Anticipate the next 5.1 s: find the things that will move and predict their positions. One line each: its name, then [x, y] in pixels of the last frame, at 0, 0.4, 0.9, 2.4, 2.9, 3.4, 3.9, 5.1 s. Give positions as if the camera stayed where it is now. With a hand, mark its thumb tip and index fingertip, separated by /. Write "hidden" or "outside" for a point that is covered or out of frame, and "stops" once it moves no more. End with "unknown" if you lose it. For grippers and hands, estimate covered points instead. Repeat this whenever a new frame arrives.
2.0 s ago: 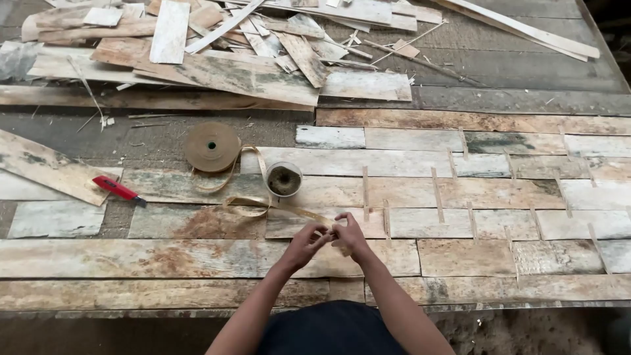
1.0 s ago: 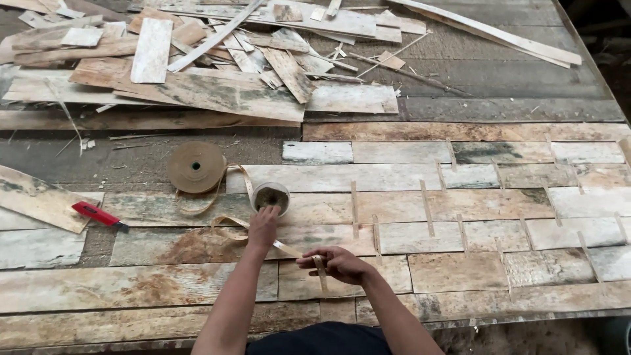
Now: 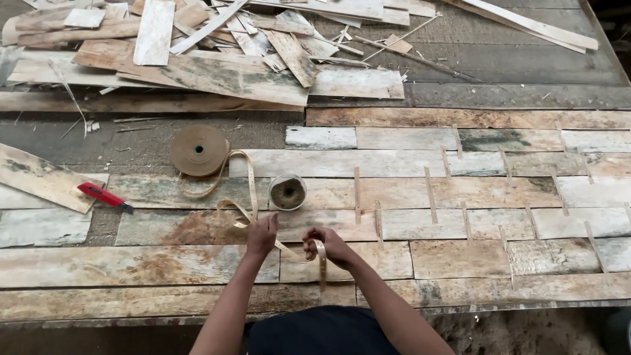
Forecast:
loose length of brown paper tape on roll: [283, 248] [290, 241] [296, 249] [297, 248] [280, 235] [285, 239] [261, 226] [161, 237]
short strip of brown paper tape: hidden hidden hidden hidden [267, 208] [274, 207] [303, 190] [279, 176]
left hand: [276, 214]/[276, 226] [293, 233]/[300, 211] [303, 229]/[297, 207] [305, 226]/[296, 209] [287, 212]/[277, 203] [286, 223]/[281, 201] [297, 242]/[294, 215] [249, 205]/[254, 191]
right hand: [304, 247]/[302, 240] [303, 233]/[305, 246] [301, 239]/[301, 247] [302, 230]/[305, 227] [287, 235]/[284, 232] [291, 214]/[293, 209] [302, 185]/[305, 181] [296, 188]/[298, 183]

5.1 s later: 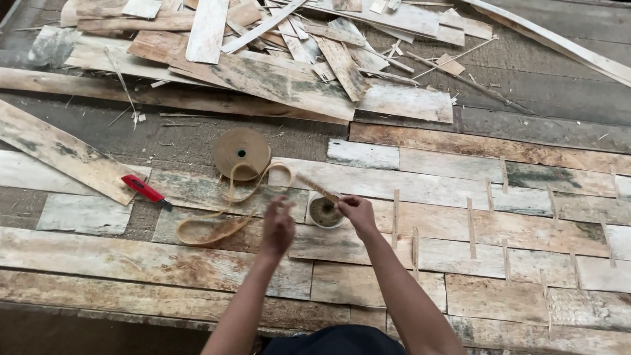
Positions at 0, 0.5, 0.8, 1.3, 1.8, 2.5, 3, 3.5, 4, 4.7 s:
short strip of brown paper tape: [319, 189] [320, 208] [319, 209] [316, 209] [318, 208] [331, 214] [330, 213] [338, 215] [350, 217] [386, 240]
left hand: [287, 216]/[294, 203] [329, 235]/[336, 212] [331, 236]/[337, 213] [334, 236]/[335, 215] [332, 232]/[335, 211] [329, 230]/[331, 212] [327, 230]/[331, 213] [323, 228]/[330, 212] [330, 235]/[332, 208] [367, 220]/[361, 218]
right hand: [336, 204]/[338, 199] [338, 214]/[338, 212] [338, 212]/[339, 213] [338, 214]/[342, 219] [339, 215]/[342, 220] [338, 214]/[340, 220] [339, 216]/[339, 222] [346, 218]/[348, 221] [369, 221]/[371, 225] [407, 257]/[407, 259]

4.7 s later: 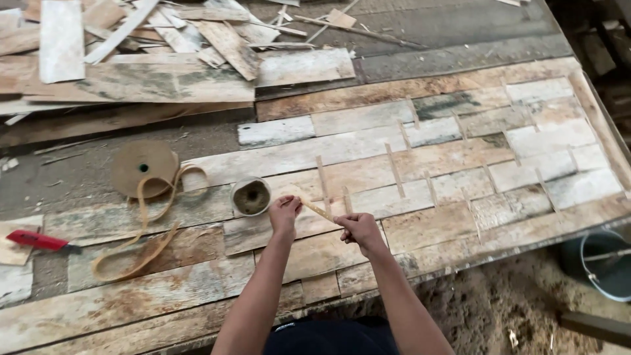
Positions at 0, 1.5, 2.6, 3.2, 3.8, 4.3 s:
short strip of brown paper tape: [317, 210] [370, 228] [380, 236] [378, 237] [382, 240] [384, 244]
left hand: [299, 196]/[294, 196] [355, 214]/[353, 211] [371, 214]/[369, 212] [369, 214]/[367, 212] [374, 221]/[374, 219] [371, 237]/[380, 222]
right hand: [335, 221]/[337, 222] [387, 245]/[389, 250] [394, 260]/[392, 265] stops

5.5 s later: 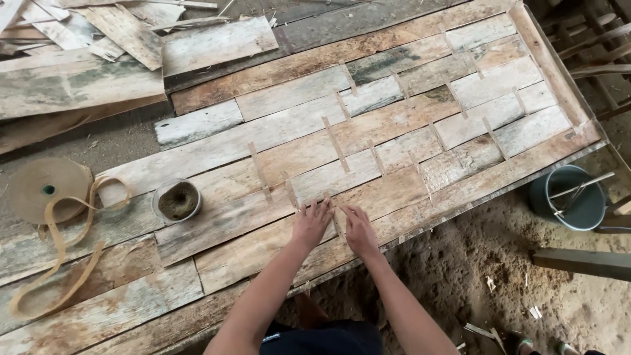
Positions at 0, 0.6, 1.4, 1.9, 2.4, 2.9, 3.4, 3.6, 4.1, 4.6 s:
left hand: [319, 228]/[331, 214] [323, 233]/[335, 222] [338, 257]/[344, 238] [342, 255]/[346, 239] [340, 256]/[347, 236] [338, 265]/[346, 248] [265, 267]/[259, 273] [219, 264]/[211, 287] [111, 262]/[104, 249] [137, 234]/[122, 218]
right hand: [348, 220]/[340, 208] [352, 232]/[334, 216] [357, 243]/[335, 229] [354, 227]/[333, 213] [340, 212]/[325, 200] [338, 210]/[324, 194] [329, 206]/[327, 194] [325, 205]/[328, 195] [246, 212]/[249, 224] [167, 234]/[171, 234]

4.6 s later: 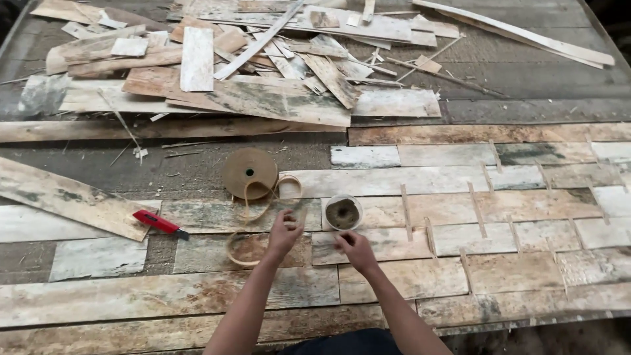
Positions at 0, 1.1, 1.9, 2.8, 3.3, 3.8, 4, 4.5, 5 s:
loose length of brown paper tape on roll: [242, 261] [314, 249] [325, 245] [324, 246] [323, 246] [311, 242] [300, 250] stops
short strip of brown paper tape: hidden hidden hidden hidden hidden [315, 216] [306, 224] [317, 210] [327, 208]
left hand: [303, 228]/[293, 211] [308, 213]/[287, 199] [330, 238]/[338, 221] [326, 243]/[328, 234] [325, 244]/[331, 232] [317, 229]/[322, 207] [312, 210]/[309, 186] [315, 192]/[306, 180] [310, 195]/[302, 187]
right hand: [336, 237]/[334, 238] [335, 238]/[337, 235] [332, 238]/[332, 233] [327, 241]/[327, 238] [327, 246]/[327, 241] [324, 240]/[321, 237] [317, 257]/[321, 237] [314, 236]/[314, 228] [345, 222]/[348, 221]

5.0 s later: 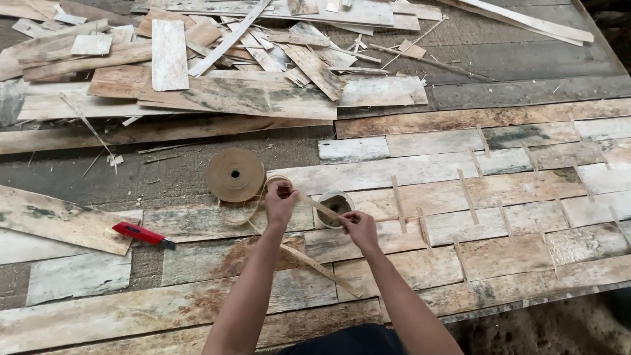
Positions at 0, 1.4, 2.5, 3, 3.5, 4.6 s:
short strip of brown paper tape: [317, 205] [320, 197] [347, 217] [362, 205] [371, 193] [391, 173]
left hand: [300, 193]/[290, 185] [339, 235]/[342, 205] [335, 232]/[337, 203] [336, 230]/[335, 203] [343, 189]/[345, 191] [375, 164]/[378, 169]
right hand: [337, 218]/[340, 217] [343, 215]/[346, 214] [356, 220]/[371, 215] [373, 201]/[389, 198] [386, 199]/[400, 195] [401, 170]/[404, 170]

